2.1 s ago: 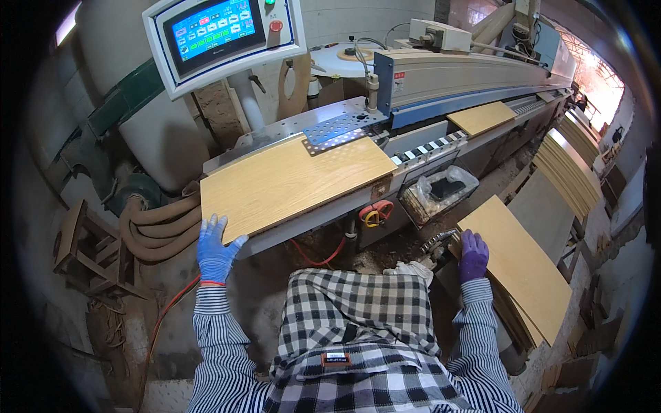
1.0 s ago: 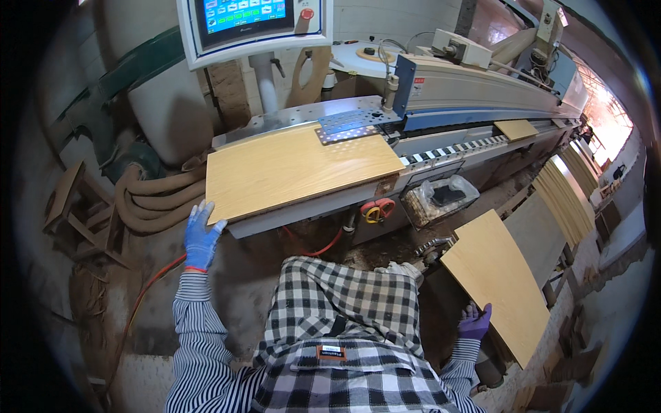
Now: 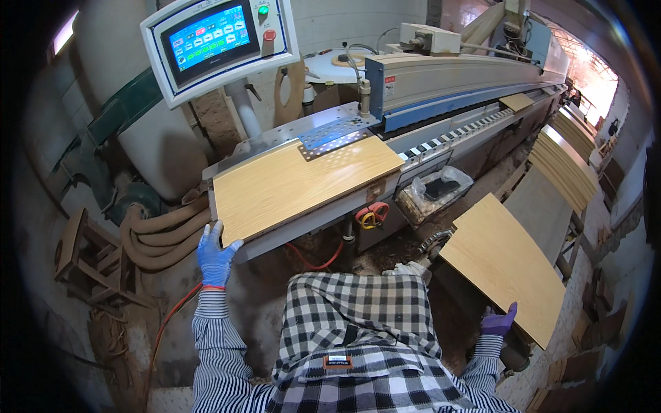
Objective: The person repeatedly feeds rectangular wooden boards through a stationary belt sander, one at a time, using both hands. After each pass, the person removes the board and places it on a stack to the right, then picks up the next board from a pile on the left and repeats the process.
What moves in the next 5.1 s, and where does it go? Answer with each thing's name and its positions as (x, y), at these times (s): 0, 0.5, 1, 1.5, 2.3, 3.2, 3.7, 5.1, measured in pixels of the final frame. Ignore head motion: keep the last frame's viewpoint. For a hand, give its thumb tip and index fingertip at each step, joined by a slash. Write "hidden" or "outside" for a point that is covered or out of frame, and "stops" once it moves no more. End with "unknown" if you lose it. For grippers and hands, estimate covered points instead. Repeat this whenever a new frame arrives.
light wooden board: (307, 185) (348, 171) (519, 100) stops
light wooden board: (506, 264) (506, 265) (453, 233) (290, 229) (261, 191) (261, 193) (255, 202) (319, 178)
light wooden board: hidden hidden (539, 302) (539, 302) (516, 260) (510, 263) (503, 268) (502, 266)
left hand: (239, 244)/(218, 223) (270, 230)/(260, 208) (273, 243)/(254, 221) (249, 292)/(225, 269) (251, 240)/(226, 224) (243, 243)/(223, 226) (220, 253)/(207, 237) (259, 233)/(244, 212)
right hand: (517, 302)/(506, 298) (522, 310)/(514, 307) (498, 290)/(489, 283) (338, 243)/(326, 245) (455, 234)/(454, 217) (507, 283)/(494, 284) (497, 287)/(482, 288) (522, 311)/(511, 306)

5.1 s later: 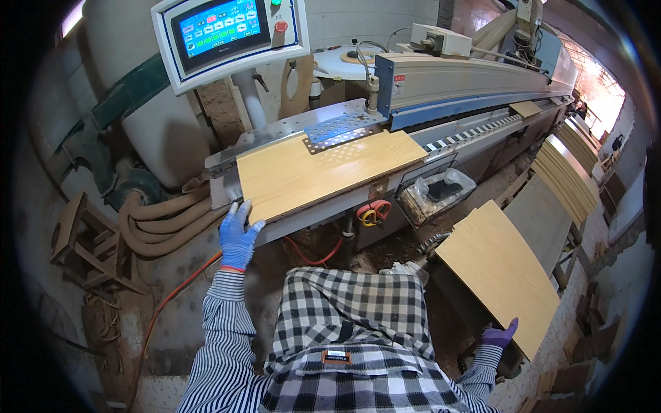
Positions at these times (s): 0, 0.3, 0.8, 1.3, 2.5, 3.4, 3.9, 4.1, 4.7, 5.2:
light wooden board: (330, 169) (515, 108) stops
light wooden board: (500, 273) (498, 275) (375, 228) (273, 207) (288, 181) (291, 178) (287, 182) (290, 182) (315, 174) (355, 162)
light wooden board: hidden (501, 286) (501, 286) (501, 286) (508, 264) (497, 272) (496, 279) stops
left hand: (261, 224)/(247, 201) (263, 227)/(257, 204) (300, 285)/(276, 246) (237, 265)/(214, 245) (247, 233)/(223, 214) (241, 234)/(223, 215) (220, 243)/(206, 224) (220, 242)/(204, 222) (249, 229)/(228, 207) (275, 215)/(273, 193)
right hand: (517, 319)/(506, 314) (517, 324)/(510, 319) (430, 276)/(424, 262) (336, 231)/(327, 223) (448, 264)/(453, 255) (499, 293)/(484, 293) (492, 298)/(478, 297) (494, 301)/(480, 300) (510, 317)/(495, 315) (514, 325)/(504, 324)

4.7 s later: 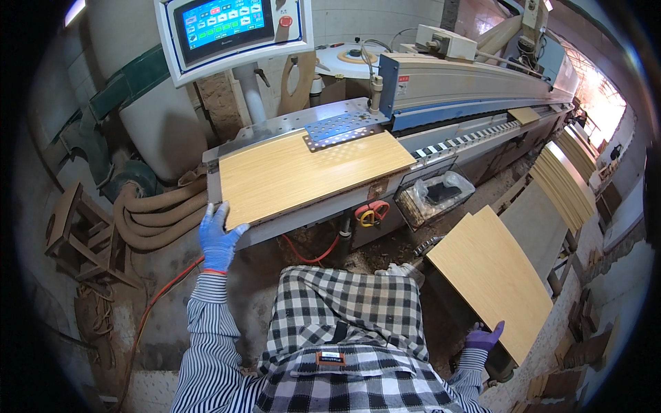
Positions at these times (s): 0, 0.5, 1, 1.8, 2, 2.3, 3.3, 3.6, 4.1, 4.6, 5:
light wooden board: (315, 173) (356, 162) (542, 111) stops
light wooden board: (492, 283) (492, 283) (414, 232) (257, 180) (260, 174) (259, 175) (245, 180) (257, 178) (301, 176) (307, 170) (335, 166)
light wooden board: (508, 237) (508, 237) (508, 237) (508, 237) (508, 274) (507, 273) (497, 279) stops
left hand: (245, 227)/(224, 204) (272, 213)/(270, 191) (311, 278)/(291, 235) (242, 234)/(219, 214) (249, 227)/(224, 208) (248, 228)/(224, 208) (236, 233)/(217, 213) (226, 237)/(210, 218) (220, 236)/(204, 217) (231, 232)/(211, 212) (260, 222)/(241, 201)
right hand: (503, 321)/(489, 319) (508, 329)/(498, 328) (464, 283)/(455, 279) (400, 235)/(398, 224) (450, 244)/(454, 225) (449, 243)/(451, 230) (491, 297)/(481, 294) (490, 302)/(476, 301) (486, 302)/(470, 300) (495, 309)/(473, 314) (501, 319)/(487, 314)

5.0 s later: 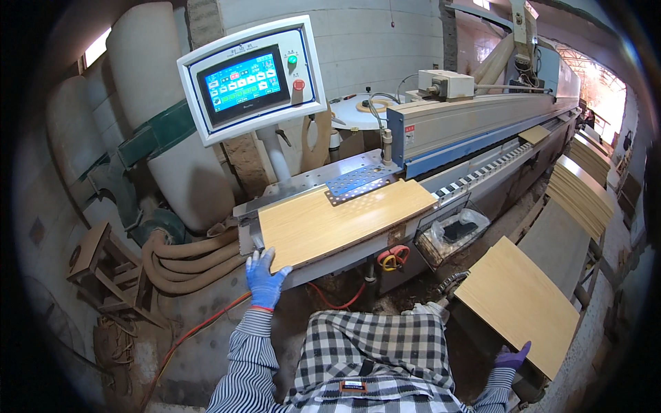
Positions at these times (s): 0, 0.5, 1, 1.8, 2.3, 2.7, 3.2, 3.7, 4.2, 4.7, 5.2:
light wooden board: (348, 220) (496, 156) stops
light wooden board: (519, 304) (519, 307) (382, 271) (306, 237) (334, 231) (338, 233) (320, 233) (310, 234) (311, 234) (322, 231) (359, 218)
light wooden board: hidden (515, 302) (515, 302) (515, 302) (519, 290) (529, 296) (513, 304) stops
left hand: (290, 270)/(271, 251) (295, 274)/(290, 254) (325, 329)/(304, 295) (277, 275)/(255, 258) (271, 274)/(252, 256) (269, 272)/(251, 255) (269, 277)/(253, 259) (249, 284)/(236, 267) (250, 284)/(236, 266) (266, 278)/(249, 259) (300, 264)/(296, 241)
right hand: (529, 343)/(516, 340) (537, 348)/(529, 346) (437, 309)/(433, 300) (448, 275)/(451, 261) (469, 293)/(469, 280) (497, 323)/(490, 325) (511, 329)/(497, 331) (516, 329)/(504, 335) (517, 329)/(503, 337) (527, 336)/(510, 338) (537, 345)/(527, 342)

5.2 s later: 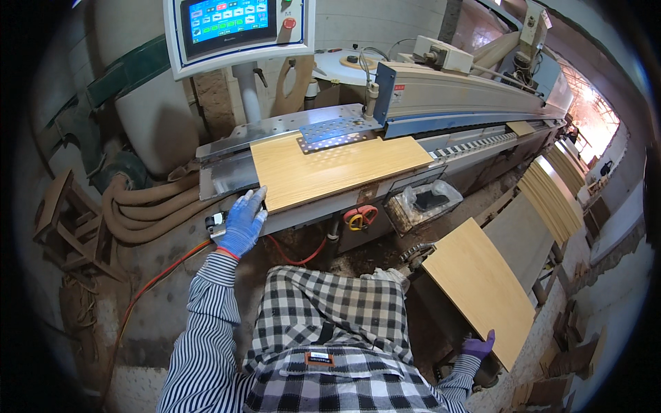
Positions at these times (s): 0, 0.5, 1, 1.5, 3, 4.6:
light wooden board: (343, 167) (532, 129) stops
light wooden board: (481, 289) (438, 249) (297, 213) (289, 177) (295, 178) (321, 172)
left hand: (264, 214)/(262, 188) (278, 248)/(268, 217) (233, 271)/(211, 245) (237, 226)/(216, 204) (224, 221)/(209, 200) (234, 217)/(225, 196)
right hand: (494, 330)/(484, 325) (475, 304)/(469, 300) (331, 238)/(323, 233) (412, 242)/(416, 231) (466, 314)/(450, 313) (483, 331)/(469, 330)

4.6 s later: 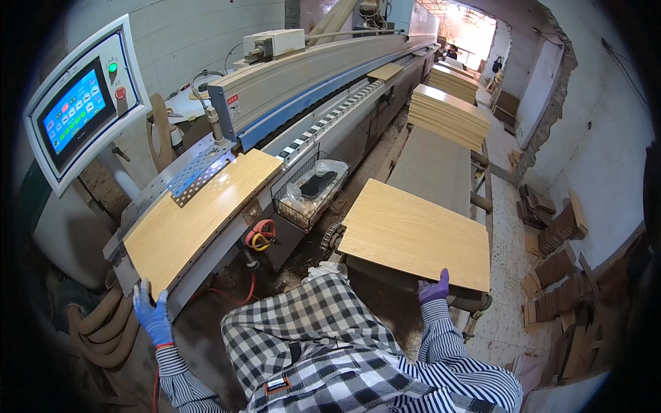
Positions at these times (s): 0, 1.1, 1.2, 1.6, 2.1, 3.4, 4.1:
light wooden board: (201, 217) (273, 97) stops
light wooden board: (417, 233) (246, 250) (216, 259) (169, 258) (172, 239) stops
light wooden board: hidden (382, 256) (382, 256) (382, 256) (419, 230) stops
left hand: (161, 296)/(143, 282) (221, 333)/(184, 309) (205, 339)/(171, 321) (169, 328)/(143, 319) (164, 301)/(140, 294) (150, 321)/(131, 311) (150, 321)/(131, 310)
right hand: (445, 267)/(432, 272) (318, 274)/(313, 261) (283, 262)/(274, 265) (248, 256)/(235, 250) (354, 232)/(346, 217) (433, 259)/(429, 269) (435, 258)/(431, 271)

